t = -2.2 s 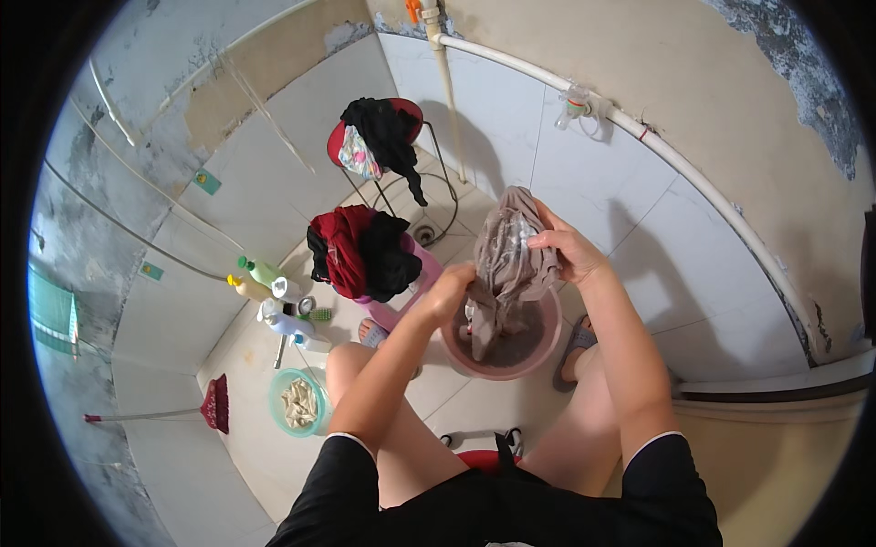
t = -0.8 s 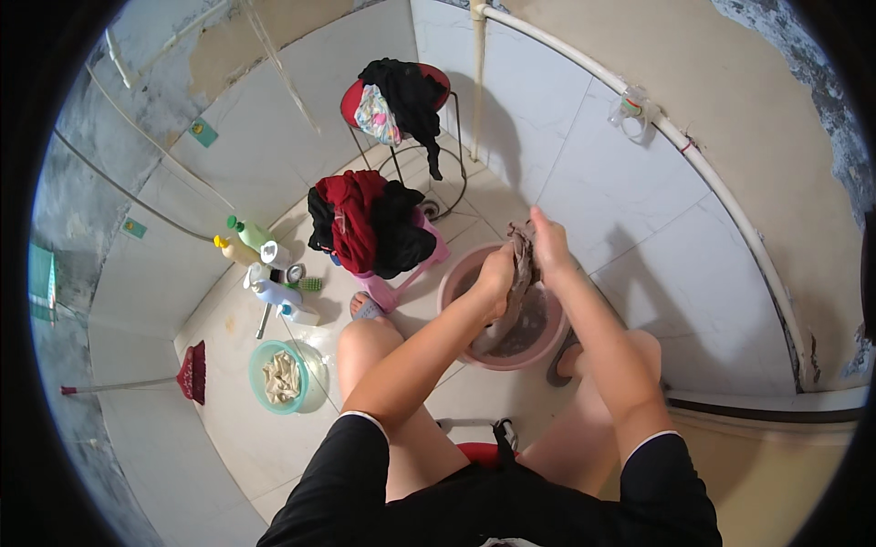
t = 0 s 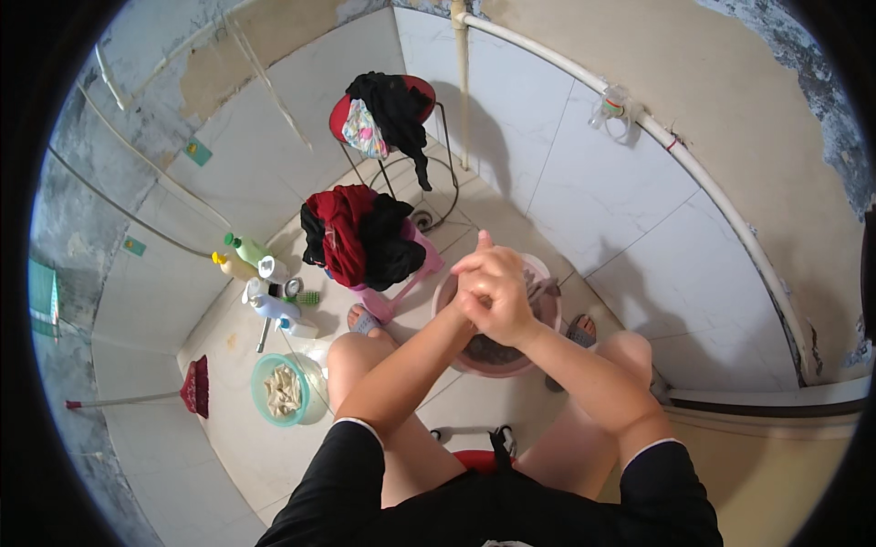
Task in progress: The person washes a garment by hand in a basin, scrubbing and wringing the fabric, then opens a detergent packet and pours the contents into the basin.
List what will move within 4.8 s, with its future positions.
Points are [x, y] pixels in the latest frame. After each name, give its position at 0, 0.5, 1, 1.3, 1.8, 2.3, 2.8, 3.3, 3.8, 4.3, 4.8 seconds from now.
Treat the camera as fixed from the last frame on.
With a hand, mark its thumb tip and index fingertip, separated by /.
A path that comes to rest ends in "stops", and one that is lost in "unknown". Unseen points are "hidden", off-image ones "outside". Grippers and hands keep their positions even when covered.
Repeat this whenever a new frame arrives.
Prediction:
wet gray-brown garment: [528, 287] [497, 286] [503, 273] [507, 302] [499, 289] [479, 273] [502, 298] [495, 294] [461, 279] [485, 258] [496, 222]
left hand: [478, 229]/[498, 248] [484, 234]/[510, 232] [484, 228]/[515, 233] [496, 245]/[521, 251] [512, 251]/[519, 261] [439, 219]/[449, 223] [495, 245]/[517, 250] [519, 251]/[530, 266] [421, 206]/[438, 207] [474, 234]/[494, 238] [489, 224]/[516, 231]
right hand: [482, 271]/[483, 277] [497, 232]/[486, 223] [538, 208]/[511, 216] [499, 226]/[485, 230] [521, 206]/[496, 232] [519, 265]/[516, 254] [500, 234]/[511, 250] [510, 208]/[511, 238] [514, 323]/[520, 310] [474, 278]/[477, 263] [499, 229]/[503, 211]

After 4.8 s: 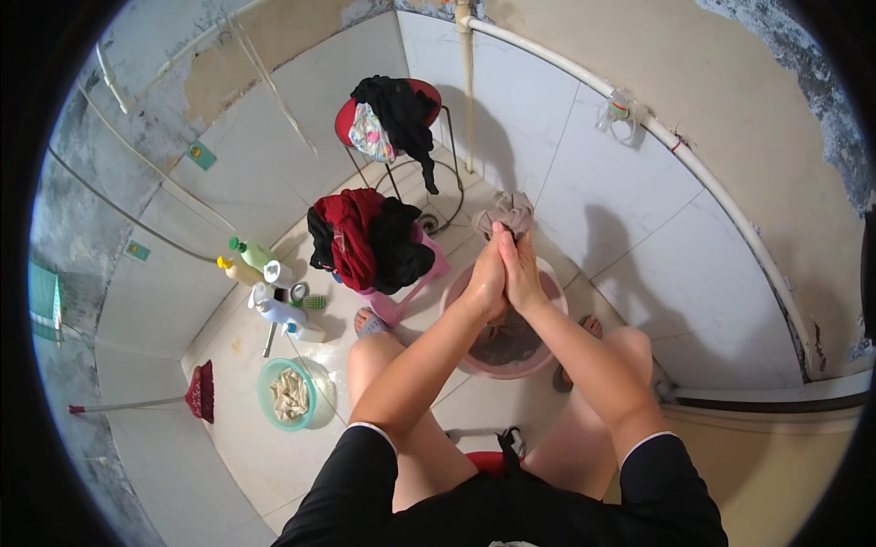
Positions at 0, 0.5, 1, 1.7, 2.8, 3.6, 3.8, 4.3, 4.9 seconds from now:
wet gray-brown garment: [504, 226] [519, 262] [517, 274] [518, 262] [471, 274] [481, 284] [505, 293] [507, 269] [494, 295]
left hand: [496, 227]/[523, 234] [484, 234]/[508, 226] [512, 251]/[531, 256] [487, 225]/[517, 237] [439, 214]/[444, 218] [472, 260]/[467, 255] [495, 238]/[513, 244] [487, 226]/[519, 235] [488, 248]/[504, 253]
right hand: [507, 232]/[510, 214] [567, 212]/[546, 212] [532, 208]/[516, 223] [565, 197]/[532, 196] [519, 285]/[534, 262] [474, 274]/[486, 267] [502, 219]/[508, 241] [528, 205]/[512, 220] [493, 247]/[498, 260]

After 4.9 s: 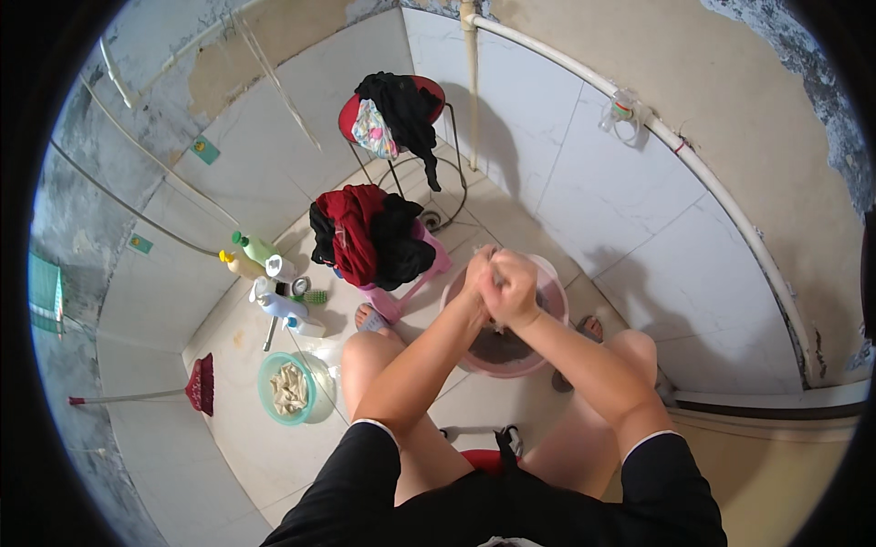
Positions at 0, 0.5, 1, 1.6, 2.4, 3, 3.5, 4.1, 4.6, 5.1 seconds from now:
wet gray-brown garment: [494, 294] [493, 268] [514, 309] [500, 318] [488, 325] [497, 279] [470, 288] [487, 304] [496, 288] [503, 270]
left hand: [489, 246]/[505, 252] [457, 239]/[458, 228] [486, 244]/[506, 254] [488, 242]/[511, 252] [487, 246]/[503, 250] [483, 237]/[489, 237] [467, 238]/[487, 245] [469, 238]/[485, 245] [504, 248]/[511, 253] [479, 224]/[502, 235]
right hand: [494, 246]/[499, 259] [542, 253]/[540, 251] [486, 246]/[498, 259] [490, 252]/[499, 267] [484, 250]/[496, 265] [514, 279]/[516, 256] [478, 275]/[486, 268] [476, 245]/[489, 260] [513, 212]/[516, 235] [530, 239]/[517, 231]

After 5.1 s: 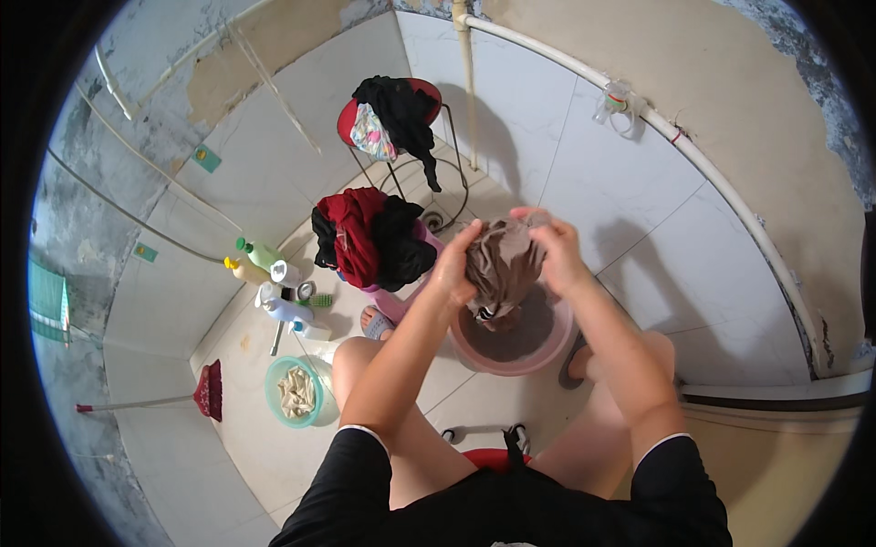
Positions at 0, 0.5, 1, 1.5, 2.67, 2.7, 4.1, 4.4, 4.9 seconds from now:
wet gray-brown garment: [501, 267] [494, 319] [502, 267] [502, 319] [507, 320] [510, 318] [515, 278] [512, 278] [506, 278]
left hand: [476, 222]/[499, 232] [492, 238]/[511, 247] [453, 221]/[475, 234] [492, 244]/[516, 247] [496, 240]/[518, 249] [500, 240]/[520, 249] [505, 252]/[522, 252] [503, 253]/[520, 256] [486, 237]/[505, 245]
right hand: [526, 235]/[513, 227] [497, 239]/[513, 258] [534, 238]/[531, 232] [488, 244]/[502, 258] [485, 262]/[502, 270] [490, 253]/[506, 263] [499, 250]/[515, 252] [516, 246]/[525, 242] [515, 247]/[508, 246]

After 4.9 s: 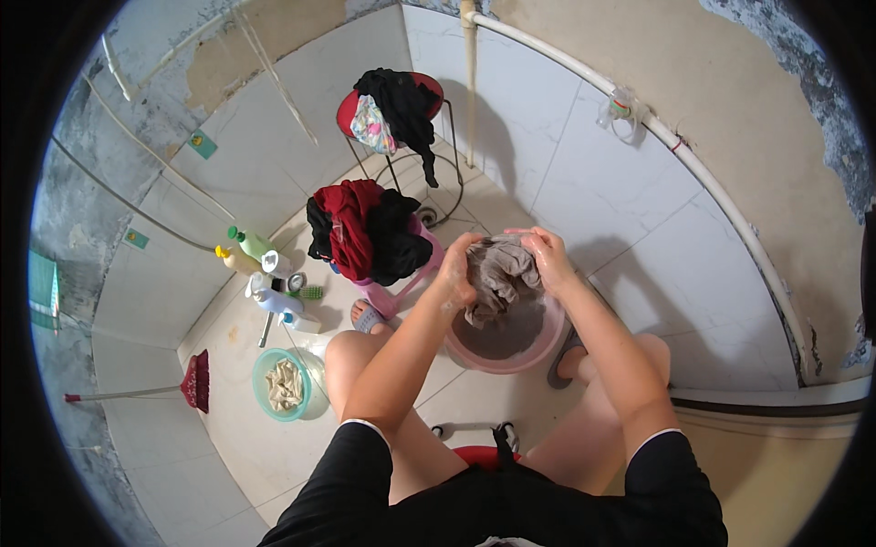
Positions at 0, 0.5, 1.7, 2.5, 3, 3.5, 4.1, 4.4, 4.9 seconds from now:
wet gray-brown garment: [501, 276] [498, 317] [509, 307] [500, 273] [497, 282] [501, 299] [513, 264] [498, 274] [494, 276]
left hand: [482, 235]/[500, 244] [496, 254]/[511, 259] [490, 256]/[509, 262] [475, 254]/[490, 264] [493, 257]/[509, 260] [491, 252]/[507, 255] [473, 233]/[498, 237] [486, 240]/[503, 253] [475, 243]/[494, 245]
right hand: [511, 246]/[504, 245] [491, 259]/[499, 268] [489, 261]/[502, 272] [521, 252]/[517, 252] [466, 301]/[482, 297] [498, 249]/[507, 261] [532, 243]/[528, 218] [472, 297]/[481, 294] [506, 249]/[510, 262]

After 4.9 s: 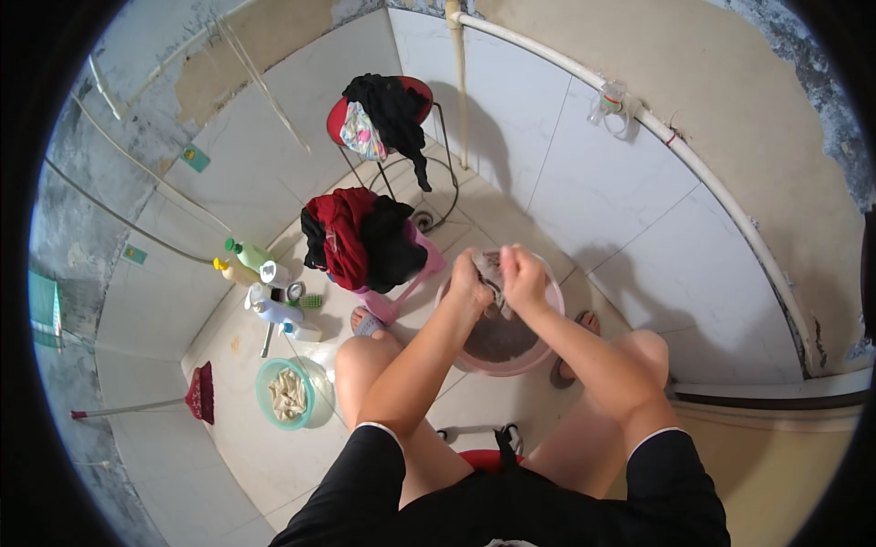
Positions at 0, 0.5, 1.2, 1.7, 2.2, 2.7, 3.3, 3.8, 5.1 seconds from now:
wet gray-brown garment: [491, 279] [505, 275] [512, 282] [508, 273] [514, 260] [473, 290] [508, 256] [507, 268] [514, 286]
left hand: [471, 246]/[490, 247] [485, 249]/[495, 253] [496, 254]/[516, 254] [490, 237]/[515, 240] [495, 270]/[501, 264] [479, 256]/[498, 261] [473, 227]/[503, 227] [495, 249]/[507, 249] [496, 248]/[520, 256]
right hand: [502, 251]/[507, 265] [525, 245]/[521, 246] [500, 253]/[514, 261] [525, 222]/[510, 236] [532, 246]/[540, 221] [470, 284]/[490, 285] [538, 214]/[520, 222] [501, 248]/[517, 258] [515, 234]/[517, 253]

